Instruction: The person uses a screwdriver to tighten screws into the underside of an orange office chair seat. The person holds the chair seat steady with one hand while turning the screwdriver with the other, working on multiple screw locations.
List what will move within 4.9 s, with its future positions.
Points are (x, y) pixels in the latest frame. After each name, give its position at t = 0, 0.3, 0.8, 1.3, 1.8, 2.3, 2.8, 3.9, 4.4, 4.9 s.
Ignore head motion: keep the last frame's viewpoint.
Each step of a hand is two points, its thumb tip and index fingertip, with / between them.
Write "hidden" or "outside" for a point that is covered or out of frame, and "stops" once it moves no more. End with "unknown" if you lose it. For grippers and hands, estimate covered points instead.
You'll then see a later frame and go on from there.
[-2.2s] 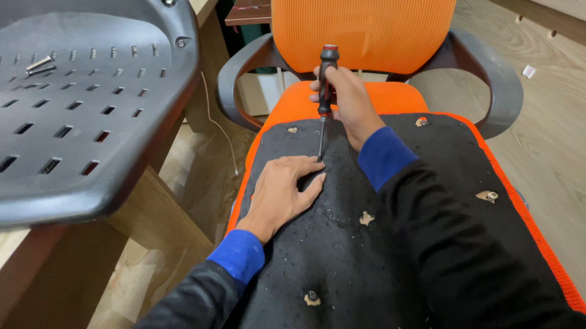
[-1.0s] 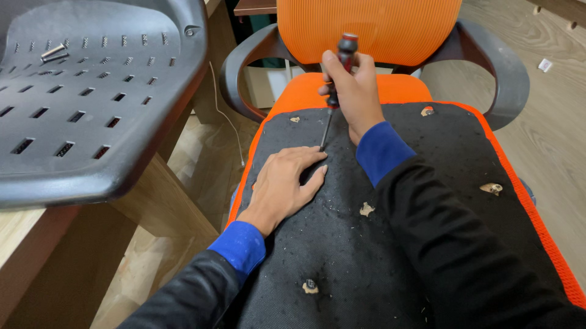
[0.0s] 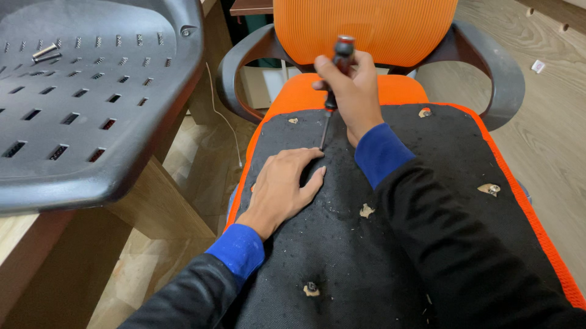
right hand: (324, 58)/(335, 57) (331, 56)/(328, 54) (320, 63)/(328, 53) (329, 59)/(317, 59) (340, 52)/(326, 55) (335, 55)/(330, 61) (341, 55)/(331, 60) (331, 58)/(317, 61) (317, 68)/(317, 60) (343, 55)/(329, 54)

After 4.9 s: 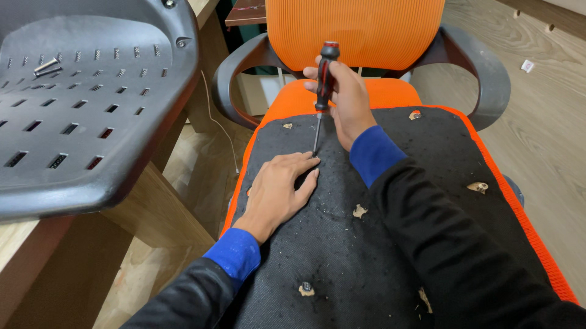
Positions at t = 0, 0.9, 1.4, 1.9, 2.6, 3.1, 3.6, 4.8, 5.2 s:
left hand: (315, 175)/(315, 162) (314, 175)/(309, 152) (314, 174)/(308, 152) (313, 175)/(308, 152) (313, 174)/(307, 152) (313, 174)/(308, 152) (314, 175)/(307, 153) (311, 173)/(308, 158) (301, 167)/(283, 147)
right hand: (332, 61)/(319, 61) (329, 63)/(325, 64) (327, 65)/(326, 63) (327, 64)/(319, 67) (322, 69)/(317, 73) (324, 77)/(315, 73) (324, 84)/(316, 81) (322, 83)/(318, 90) (318, 88)/(315, 86)

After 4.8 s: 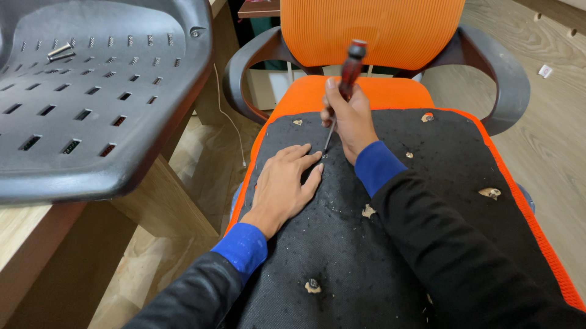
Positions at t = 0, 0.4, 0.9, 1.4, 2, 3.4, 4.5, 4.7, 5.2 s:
red and black screwdriver: (343, 94) (330, 90) (335, 109) (348, 95) (351, 93) (328, 91) (343, 93) (333, 90) (335, 90)
left hand: (320, 170)/(317, 155) (310, 163)/(292, 143) (312, 171)/(302, 148) (314, 175)/(316, 155) stops
right hand: (335, 79)/(330, 86) (331, 84)/(327, 82) (342, 85)/(331, 84) (351, 72)/(343, 66) (349, 73)/(346, 64) (325, 82)/(322, 81) (329, 80)/(330, 84) (335, 80)/(324, 76) (336, 78)/(325, 79)

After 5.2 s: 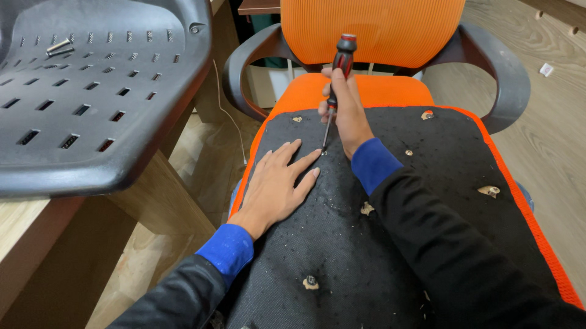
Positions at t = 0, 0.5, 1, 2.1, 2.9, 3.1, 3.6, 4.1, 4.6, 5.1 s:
red and black screwdriver: (336, 88) (330, 87) (335, 87) (323, 88) (330, 87) (325, 87) (338, 89) (333, 90) (325, 92) (326, 87)
right hand: (337, 76)/(326, 77) (331, 78)/(319, 81) (345, 79)/(327, 78) (323, 84)/(318, 76) (327, 79)/(318, 74) (325, 83)/(318, 77) (340, 75)/(325, 70) (318, 85)/(321, 79) (313, 89)/(318, 82) (326, 82)/(320, 73)

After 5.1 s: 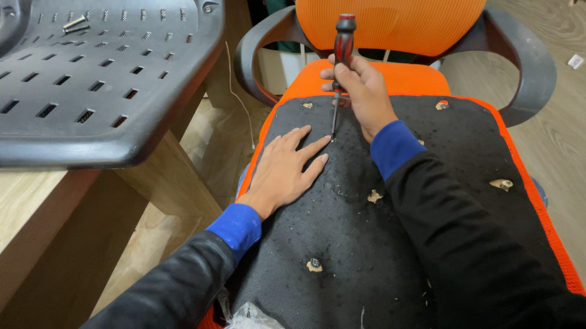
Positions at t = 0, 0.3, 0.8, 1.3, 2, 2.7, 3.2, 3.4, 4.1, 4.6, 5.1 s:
red and black screwdriver: (341, 71) (351, 72) (354, 73) (351, 71) (346, 72) (350, 75) (351, 73) (360, 75) (343, 71) stops
right hand: (341, 66)/(335, 58) (348, 60)/(338, 58) (350, 59)/(342, 56) (344, 62)/(338, 56) (344, 65)/(338, 58) (335, 67)/(341, 61) (338, 66)/(345, 62) (356, 58)/(352, 57) (342, 64)/(340, 61) (345, 63)/(344, 60) (340, 64)/(340, 61)

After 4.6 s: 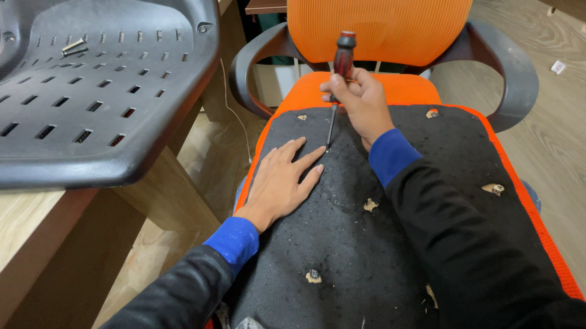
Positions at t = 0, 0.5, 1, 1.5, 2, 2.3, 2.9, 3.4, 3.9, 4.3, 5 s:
red and black screwdriver: (338, 85) (335, 86) (336, 84) (337, 84) (340, 85) (347, 87) (340, 84) (340, 86) (345, 85) (351, 86) (340, 86)

